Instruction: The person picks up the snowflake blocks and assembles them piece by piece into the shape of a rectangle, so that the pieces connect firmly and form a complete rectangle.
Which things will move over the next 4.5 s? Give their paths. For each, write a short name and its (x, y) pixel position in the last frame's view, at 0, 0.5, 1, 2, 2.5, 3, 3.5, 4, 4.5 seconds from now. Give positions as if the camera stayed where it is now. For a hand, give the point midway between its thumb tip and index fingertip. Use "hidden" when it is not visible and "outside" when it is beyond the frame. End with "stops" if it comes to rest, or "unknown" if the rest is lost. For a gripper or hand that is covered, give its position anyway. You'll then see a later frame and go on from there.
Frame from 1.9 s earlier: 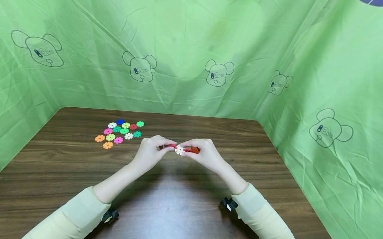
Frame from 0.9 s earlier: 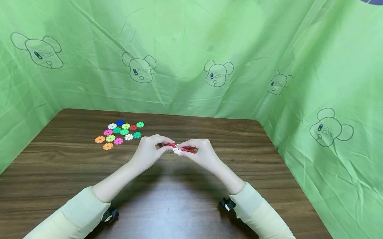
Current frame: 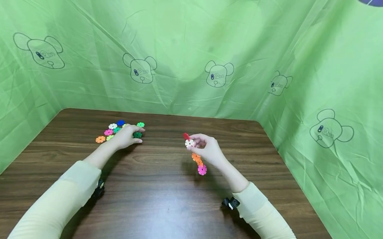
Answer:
teal green snowflake block: (138, 135) (137, 137) (136, 137) (150, 136) (164, 140) (167, 144) (167, 146) (168, 148) (174, 144)
left hand: (141, 136) (139, 138) (138, 138) (151, 135) (163, 137) (166, 142) (166, 144) (167, 146) (172, 141)

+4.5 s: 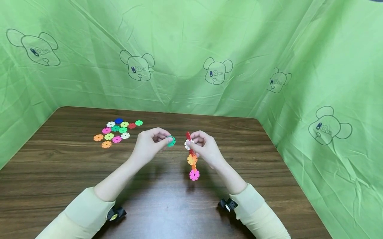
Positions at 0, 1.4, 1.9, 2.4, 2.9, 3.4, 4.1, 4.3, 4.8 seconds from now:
teal green snowflake block: (171, 141) (178, 138) (177, 140) (188, 133) (191, 136) (189, 136) (189, 137) (188, 138) (186, 136)
white snowflake block: (125, 135) (125, 135) (125, 135) (125, 136) (125, 136) (126, 136) (129, 133) (133, 132) (147, 132)
left hand: (170, 139) (178, 135) (177, 137) (150, 123) (129, 133) (124, 136) (127, 134) (132, 132) (146, 130)
right hand: (187, 142) (183, 145) (180, 147) (189, 137) (186, 142) (185, 145) (186, 146) (185, 144) (184, 142)

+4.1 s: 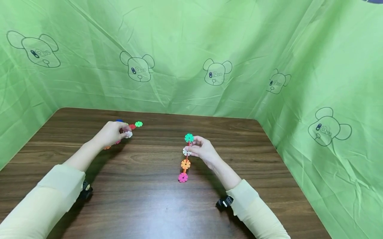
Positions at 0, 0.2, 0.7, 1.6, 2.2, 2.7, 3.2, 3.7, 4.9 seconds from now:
white snowflake block: (129, 134) (133, 133) (147, 133) (169, 134) (176, 137) (176, 138) (177, 139) (180, 140) (187, 140)
left hand: (127, 135) (132, 133) (145, 131) (167, 134) (174, 138) (175, 139) (176, 140) (174, 141) (113, 144)
right hand: (185, 147) (185, 144) (184, 143) (180, 143) (180, 142) (183, 140) (182, 141) (185, 141) (190, 139)

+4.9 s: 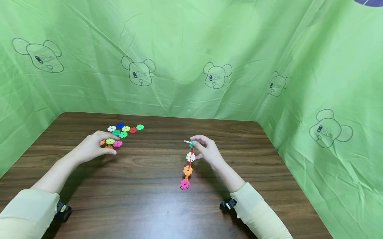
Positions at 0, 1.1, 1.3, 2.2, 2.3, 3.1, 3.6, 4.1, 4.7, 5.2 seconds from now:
multicolored snowflake block chain: (189, 164) (189, 165) (189, 165) (188, 165) (188, 166) (186, 164) (184, 160) (185, 159) (182, 158) (182, 157)
teal green snowflake block: (192, 143) (193, 144) (193, 144) (192, 144) (192, 144) (189, 142) (188, 139) (188, 138) stops
white snowflake block: (187, 142) (186, 143) (186, 144) (184, 143) (184, 144) (182, 142) (180, 139) stops
orange snowflake block: (109, 147) (108, 150) (107, 150) (135, 140) (139, 139) (166, 138) (172, 138) stops
left hand: (114, 147) (107, 151) (108, 151) (134, 139) (138, 138) (164, 136) (170, 136) stops
right hand: (190, 142) (188, 144) (188, 144) (186, 145) (186, 145) (184, 142) (182, 139) (181, 139) (179, 139) (179, 136)

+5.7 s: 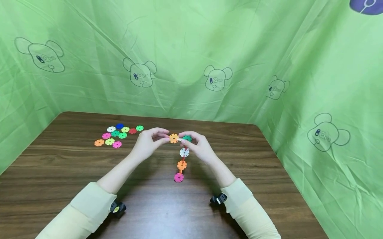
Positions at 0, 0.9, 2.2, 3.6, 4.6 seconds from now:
pink snowflake block: (117, 145) (117, 145) (116, 145) (147, 137) (165, 140)
left hand: (167, 136) (127, 136) (114, 146) (146, 137) (165, 141)

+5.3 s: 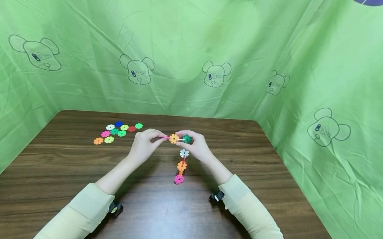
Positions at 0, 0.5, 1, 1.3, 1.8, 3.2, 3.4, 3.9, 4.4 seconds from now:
multicolored snowflake block chain: (183, 160) (184, 162) (185, 163) (187, 164) (188, 166) (186, 169) stops

